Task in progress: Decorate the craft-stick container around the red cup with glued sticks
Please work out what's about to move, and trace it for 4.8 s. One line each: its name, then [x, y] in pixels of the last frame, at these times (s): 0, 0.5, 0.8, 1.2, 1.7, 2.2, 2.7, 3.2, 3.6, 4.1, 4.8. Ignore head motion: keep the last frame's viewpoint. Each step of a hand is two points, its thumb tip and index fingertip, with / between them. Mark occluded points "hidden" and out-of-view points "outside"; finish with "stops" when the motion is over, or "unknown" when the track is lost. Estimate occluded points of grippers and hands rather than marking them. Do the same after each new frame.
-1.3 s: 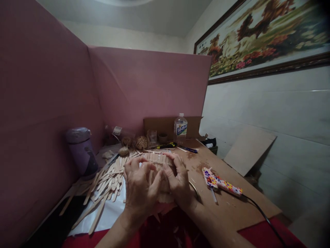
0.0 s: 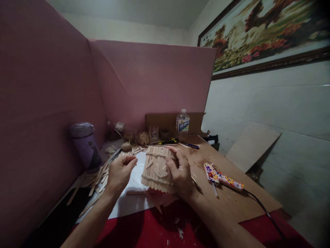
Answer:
floral hot glue gun: [219, 177] [219, 177] [219, 177] [219, 177] [219, 177] [219, 174] [224, 157] [181, 168] [173, 168] stops
left hand: [139, 159]/[138, 159] [169, 150]/[168, 153] [166, 151]/[164, 153] [160, 152]/[162, 150] [161, 153]/[161, 146] [160, 153]/[160, 146] [158, 152]/[162, 145] [156, 152]/[161, 147] stops
right hand: [168, 157]/[166, 148] [174, 153]/[170, 150] [167, 154]/[166, 155] [196, 148]/[195, 151] [214, 179]/[207, 180] [223, 182]/[213, 173] [226, 166]/[234, 177] [191, 178]/[203, 189] [184, 179]/[196, 190] [186, 179]/[201, 189] [185, 179]/[201, 190]

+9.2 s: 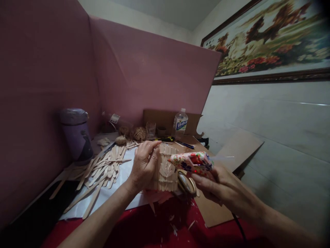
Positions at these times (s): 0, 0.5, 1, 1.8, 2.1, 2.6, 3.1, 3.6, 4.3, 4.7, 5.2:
floral hot glue gun: hidden [230, 153] [216, 177] [220, 181] stops
small leaf-shaped craft-stick piece: [198, 193] [198, 193] [198, 193] [199, 193] [198, 185] [195, 164] [173, 161] [169, 159] [167, 162] stops
right hand: [189, 174]/[208, 187] [216, 165]/[223, 178] [220, 182]/[212, 174] [202, 190]/[202, 194] [204, 191]/[199, 193] [196, 163]/[193, 168] [187, 164]/[172, 164] [175, 158]/[171, 161] [176, 158]/[169, 161] [176, 159]/[168, 161] [177, 162]/[170, 163]

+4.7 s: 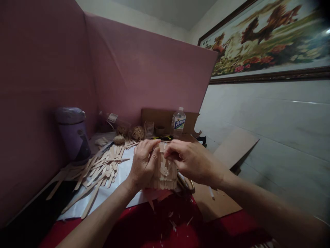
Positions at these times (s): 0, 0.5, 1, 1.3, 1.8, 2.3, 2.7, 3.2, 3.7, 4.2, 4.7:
right hand: [175, 157]/[166, 159] [175, 160]/[168, 161] [172, 160]/[169, 164] [171, 159]/[168, 165] [169, 162]/[169, 168] [179, 157]/[172, 157] [172, 163]/[168, 164] [172, 163]/[170, 166] [173, 164]/[170, 168] [173, 164]/[169, 168] [172, 161]/[170, 166]

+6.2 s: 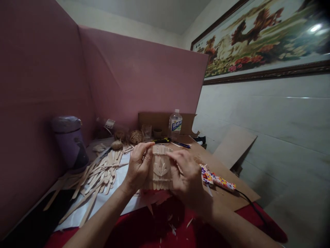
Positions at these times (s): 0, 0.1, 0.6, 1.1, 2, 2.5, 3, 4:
small leaf-shaped craft-stick piece: [162, 165] [161, 164] [160, 162] stops
left hand: [151, 149]/[155, 145] [149, 148]/[153, 144] [150, 147]/[149, 141] [154, 154]/[147, 137] [156, 158]/[147, 142] [154, 157]/[145, 141] stops
right hand: [172, 160]/[164, 153] [174, 151]/[170, 144] [167, 155]/[167, 145] [168, 151]/[171, 142] [167, 152]/[168, 141] stops

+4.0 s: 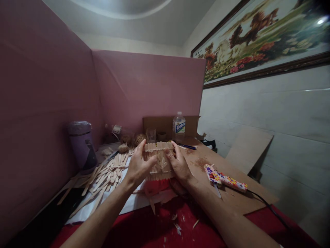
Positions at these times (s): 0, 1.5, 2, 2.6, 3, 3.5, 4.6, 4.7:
left hand: [156, 155]/[148, 139] [154, 155]/[148, 141] [156, 157]/[151, 149] [156, 158]/[150, 147] [155, 158]/[150, 150] [154, 156]/[148, 146] [153, 156]/[155, 159] [153, 156]/[155, 159]

